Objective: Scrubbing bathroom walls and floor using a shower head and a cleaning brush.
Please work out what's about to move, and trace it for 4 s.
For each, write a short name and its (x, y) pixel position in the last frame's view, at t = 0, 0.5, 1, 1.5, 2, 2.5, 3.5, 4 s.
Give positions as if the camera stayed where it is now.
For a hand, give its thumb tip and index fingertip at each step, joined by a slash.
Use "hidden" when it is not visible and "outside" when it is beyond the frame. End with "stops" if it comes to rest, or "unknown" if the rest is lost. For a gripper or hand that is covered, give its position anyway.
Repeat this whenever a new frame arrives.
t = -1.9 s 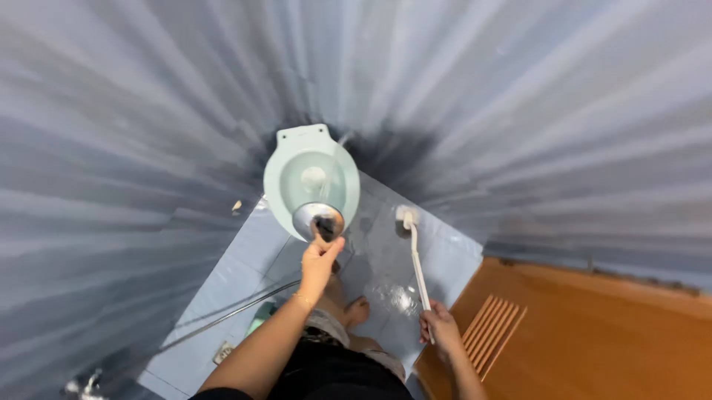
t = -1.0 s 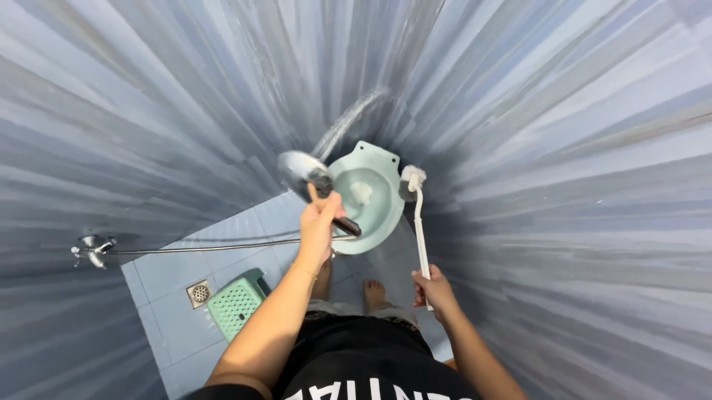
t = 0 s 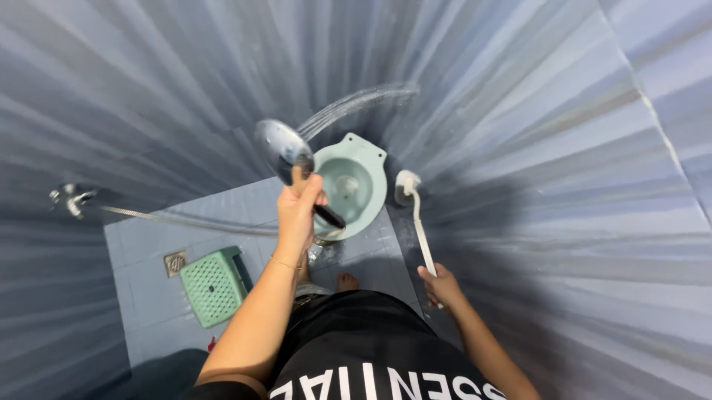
chrome shower head: (285, 150) (272, 167) (171, 195) (96, 227) (46, 211) (57, 235) (83, 260) (145, 333)
white long-handled cleaning brush: (421, 233) (354, 188) (229, 179) (124, 198) (78, 191) (79, 201) (100, 222) (150, 294)
left hand: (316, 179)/(319, 196) (301, 196)/(296, 201) (213, 208)/(213, 214) (159, 233)/(157, 238) (163, 325)/(166, 322) (142, 356)/(144, 348) (203, 385)/(203, 380) outside
right hand: (418, 267)/(422, 273) (359, 244)/(362, 239) (255, 227)/(247, 217) (180, 245)/(174, 233) (141, 220)/(142, 224) (143, 215)/(152, 221) (154, 227)/(165, 233) (192, 281)/(202, 285)

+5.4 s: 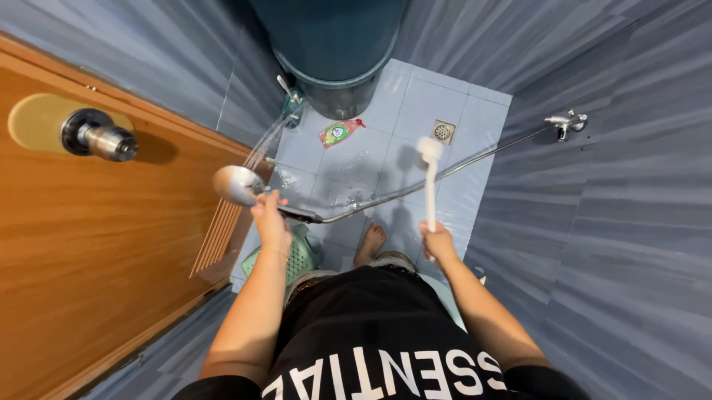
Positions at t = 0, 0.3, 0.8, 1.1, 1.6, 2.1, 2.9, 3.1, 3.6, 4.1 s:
chrome shower head: (239, 186) (229, 211) (258, 219) (285, 215) (321, 186) (359, 161) (381, 125) (391, 117) (440, 102) (467, 90)
white long-handled cleaning brush: (431, 194) (457, 225) (441, 219) (431, 211) (375, 181) (404, 168) (406, 154) (415, 149) (461, 134) (487, 124)
brown wooden door: (111, 211) (111, 211) (111, 211) (111, 211) (111, 211) (111, 211) (82, 256) (87, 246) (104, 240) (163, 194)
left hand: (274, 191)/(267, 199) (264, 209)/(263, 216) (287, 224)/(285, 227) (314, 221)/(311, 224) (351, 192)/(349, 196) (355, 189)/(358, 188) (140, 134)/(106, 115) (129, 129)/(106, 111) (137, 140)/(119, 124) (127, 149)/(112, 132)
right hand: (420, 224)/(419, 224) (442, 247)/(443, 248) (432, 244)/(432, 249) (422, 237)/(424, 246) (383, 217)/(374, 217) (404, 203)/(397, 208) (411, 183)/(399, 191) (416, 179)/(406, 188) (450, 170)/(438, 176) (474, 154)/(461, 159)

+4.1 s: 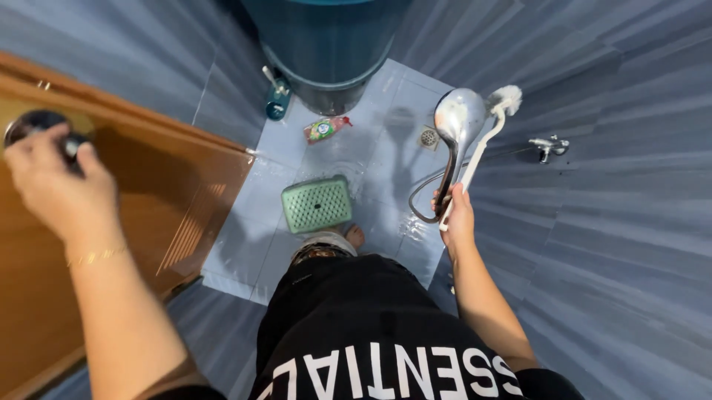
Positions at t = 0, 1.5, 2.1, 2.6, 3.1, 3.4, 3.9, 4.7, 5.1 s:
chrome shower head: (461, 117) (501, 106) (508, 101) (461, 106) (406, 129) (374, 153) (354, 158) (359, 164) (349, 167)
white long-handled cleaning brush: (477, 153) (532, 132) (527, 131) (485, 133) (438, 142) (406, 160) (388, 158) (393, 163) (381, 165)
brown wooden door: (128, 211) (213, 292) (198, 350) (200, 395) outside outside outside outside outside
left hand: (86, 162)/(68, 143) (323, 269)/(295, 275) (325, 300)/(315, 312) (313, 329)/(298, 340) (299, 371)/(281, 386) (291, 398)/outside (297, 396)/outside (293, 385)/(281, 394) (292, 379)/(278, 390)
right hand: (461, 182)/(448, 185) (521, 169)/(507, 173) (520, 169)/(506, 175) (490, 165)/(481, 172) (452, 173)/(447, 183) (427, 186)/(421, 196) (410, 186)/(404, 197) (415, 189)/(411, 200) (406, 190)/(402, 201)

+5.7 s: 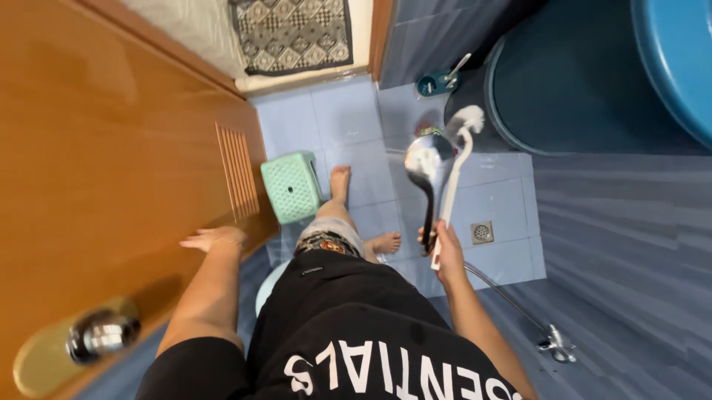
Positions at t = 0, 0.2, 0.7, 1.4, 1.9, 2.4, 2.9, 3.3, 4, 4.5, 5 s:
chrome shower head: (429, 160) (392, 151) (306, 123) (367, 107) (420, 152) (425, 194) (440, 192) (452, 151) (443, 146) (419, 138) (421, 131)
white long-handled cleaning brush: (453, 183) (425, 170) (401, 171) (434, 250) (439, 237) (449, 208) (466, 203) (436, 182) (400, 184) (401, 166) (402, 158)
brown wooden door: (117, 194) (274, 113) stops
left hand: (242, 232)/(217, 229) (327, 193)/(323, 187) (330, 132)/(327, 138) (375, 135)/(369, 135) (404, 169)/(400, 166) (411, 198)/(411, 197) (419, 199)/(414, 193) (440, 170)/(440, 169) (439, 116)/(445, 113) (405, 85)/(408, 87) (402, 91)/(408, 88)
right hand: (445, 222)/(433, 224) (415, 205)/(405, 208) (381, 190)/(377, 195) (417, 256)/(407, 260) (420, 231)/(413, 229) (439, 198)/(438, 197) (455, 203)/(453, 201) (425, 191)/(425, 184) (395, 175)/(402, 173) (380, 167)/(387, 163) (382, 159)/(389, 156)

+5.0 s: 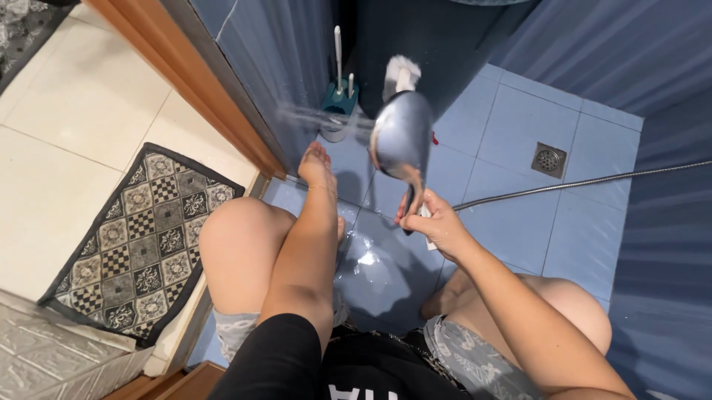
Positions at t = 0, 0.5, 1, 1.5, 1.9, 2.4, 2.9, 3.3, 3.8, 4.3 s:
chrome shower head: (402, 133) (423, 129) (450, 132) (474, 130) (481, 133) (507, 111) (506, 109) (493, 115) (476, 117) (501, 116)
white long-handled cleaning brush: (424, 189) (445, 176) (465, 194) (487, 180) (490, 187) (516, 162) (510, 169) (476, 164) (471, 169) (488, 165)
dish soap bottle with red cap: (397, 148) (397, 148) (397, 148) (399, 143) (401, 153) (426, 180) (396, 222) (393, 210) stops
teal brush holder: (339, 107) (339, 107) (339, 107) (339, 107) (339, 107) (339, 107) (339, 107) (339, 107) (336, 118) (403, 164)
left hand: (314, 149)/(315, 140) (341, 136)/(342, 118) (379, 137)/(385, 128) (402, 154)/(395, 134) (396, 169)/(384, 150) (420, 211)/(411, 181) (373, 233)/(379, 224) (343, 158)/(324, 132) (347, 159)/(337, 143) (401, 205)/(394, 187)
right hand: (405, 221)/(407, 208) (419, 217)/(424, 208) (440, 222)/(444, 215) (458, 213)/(464, 210) (462, 212)/(467, 208) (479, 200)/(488, 198) (476, 201)/(483, 197) (463, 207)/(465, 196) (456, 206)/(459, 200) (468, 205)/(471, 198)

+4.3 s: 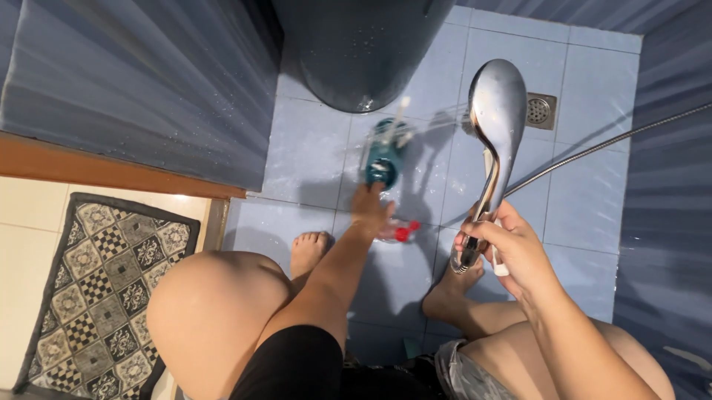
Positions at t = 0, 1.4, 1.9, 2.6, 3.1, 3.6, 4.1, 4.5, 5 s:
chrome shower head: (497, 106) (360, 126) (331, 172) (220, 155) (194, 141) (194, 127) (236, 151) (260, 143) (301, 114)
white long-handled cleaning brush: (488, 172) (466, 162) (662, 125) (659, 127) (663, 137) (662, 138) (657, 138) (666, 139) (706, 157)
teal brush holder: (385, 156) (427, 154) stops
left hand: (392, 202)/(381, 183) (380, 183)/(379, 180) (346, 218)/(338, 216) (275, 177)/(268, 192) (259, 161)/(248, 172) (258, 155)/(246, 168) (275, 175)/(276, 179) (285, 179)/(286, 183) (329, 172)/(323, 167)
right hand: (471, 227)/(473, 216) (458, 183)/(447, 175) (636, 139)/(631, 125) (646, 132)/(654, 118) (651, 136)/(657, 118) (646, 145)/(657, 119) (642, 145)/(653, 123) (657, 137)/(665, 123) outside/(700, 160)

